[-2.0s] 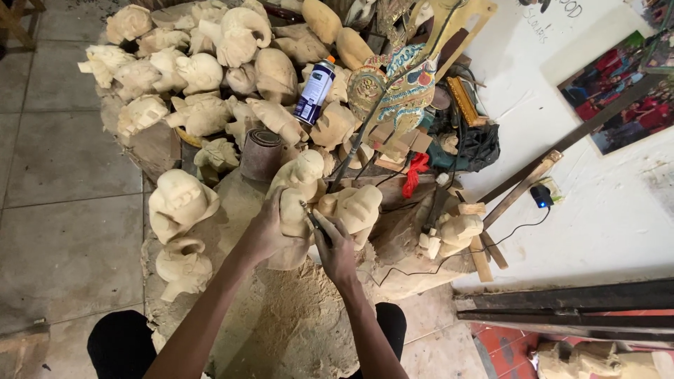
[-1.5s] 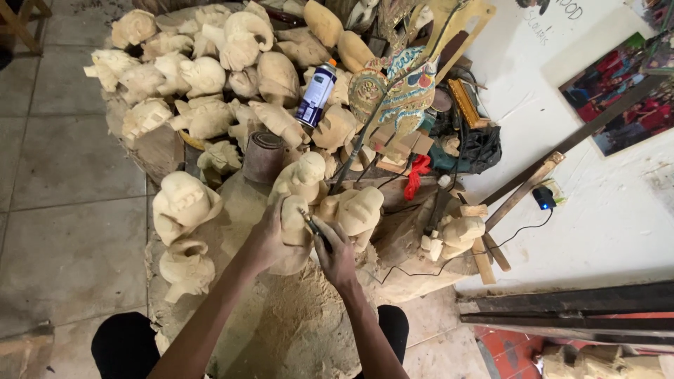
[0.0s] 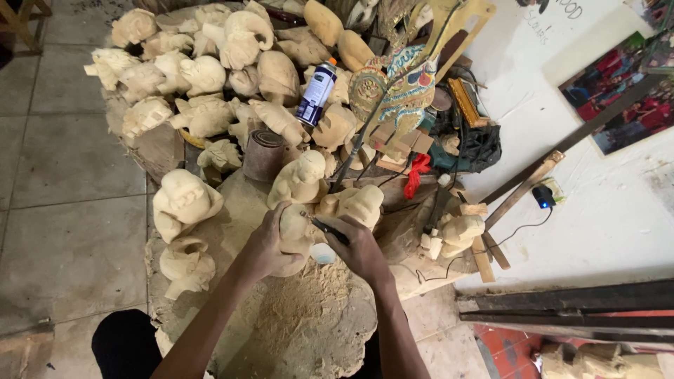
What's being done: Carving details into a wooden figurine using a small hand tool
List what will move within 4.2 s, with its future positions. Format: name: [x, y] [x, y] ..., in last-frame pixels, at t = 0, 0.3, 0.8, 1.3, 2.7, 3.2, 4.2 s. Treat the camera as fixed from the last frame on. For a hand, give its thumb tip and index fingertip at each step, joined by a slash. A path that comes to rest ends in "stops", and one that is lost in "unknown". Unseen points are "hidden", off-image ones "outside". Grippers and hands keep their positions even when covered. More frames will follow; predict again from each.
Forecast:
small pale wooden figurine: [294, 236] [291, 236] [292, 228] [292, 226] [288, 223] stops
black corded rotary carving tool: [329, 230] [327, 221] [318, 222] [310, 228] [315, 244] stops
left hand: [304, 263]/[291, 200] [305, 261]/[291, 197] [304, 251]/[288, 192] [305, 242]/[287, 185] [299, 240]/[282, 180] stops
right hand: [324, 236]/[317, 222] [326, 228]/[315, 212] [311, 229]/[307, 212] [303, 231]/[297, 218] [314, 250]/[315, 234] [313, 249]/[314, 233] [306, 251]/[311, 233]

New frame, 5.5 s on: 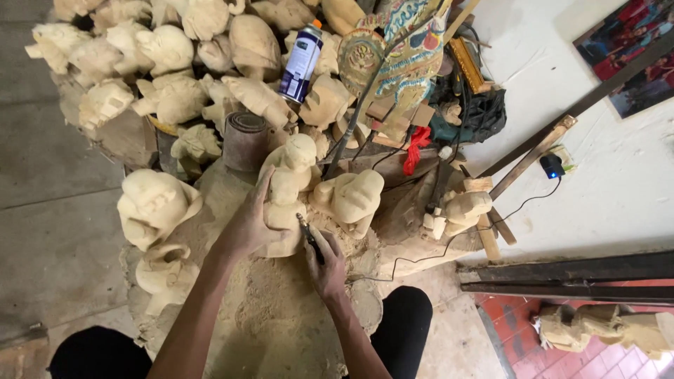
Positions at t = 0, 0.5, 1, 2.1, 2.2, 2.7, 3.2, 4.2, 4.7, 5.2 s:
left hand: [295, 238]/[276, 163] [294, 236]/[271, 164] [293, 238]/[271, 165] [291, 244]/[268, 176] stops

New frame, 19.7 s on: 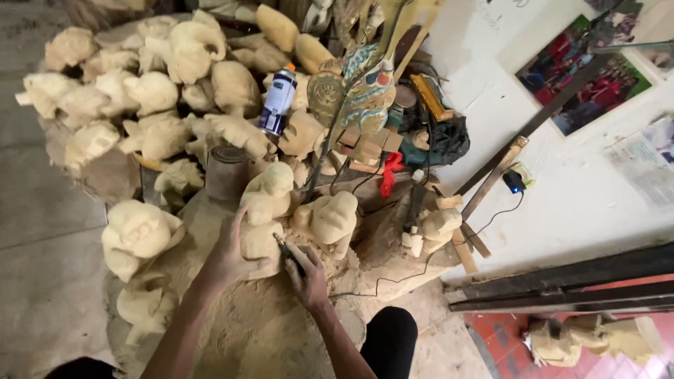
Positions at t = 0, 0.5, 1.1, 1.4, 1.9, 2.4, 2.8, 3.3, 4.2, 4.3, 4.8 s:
right hand: [288, 259]/[288, 240] [287, 260]/[286, 241] [287, 262]/[286, 244] [286, 264]/[284, 247] [289, 257]/[287, 239] [290, 253]/[286, 237] [287, 256]/[283, 239] [288, 248]/[281, 232] [276, 263]/[273, 253] [280, 264]/[279, 254] [281, 264]/[280, 250]

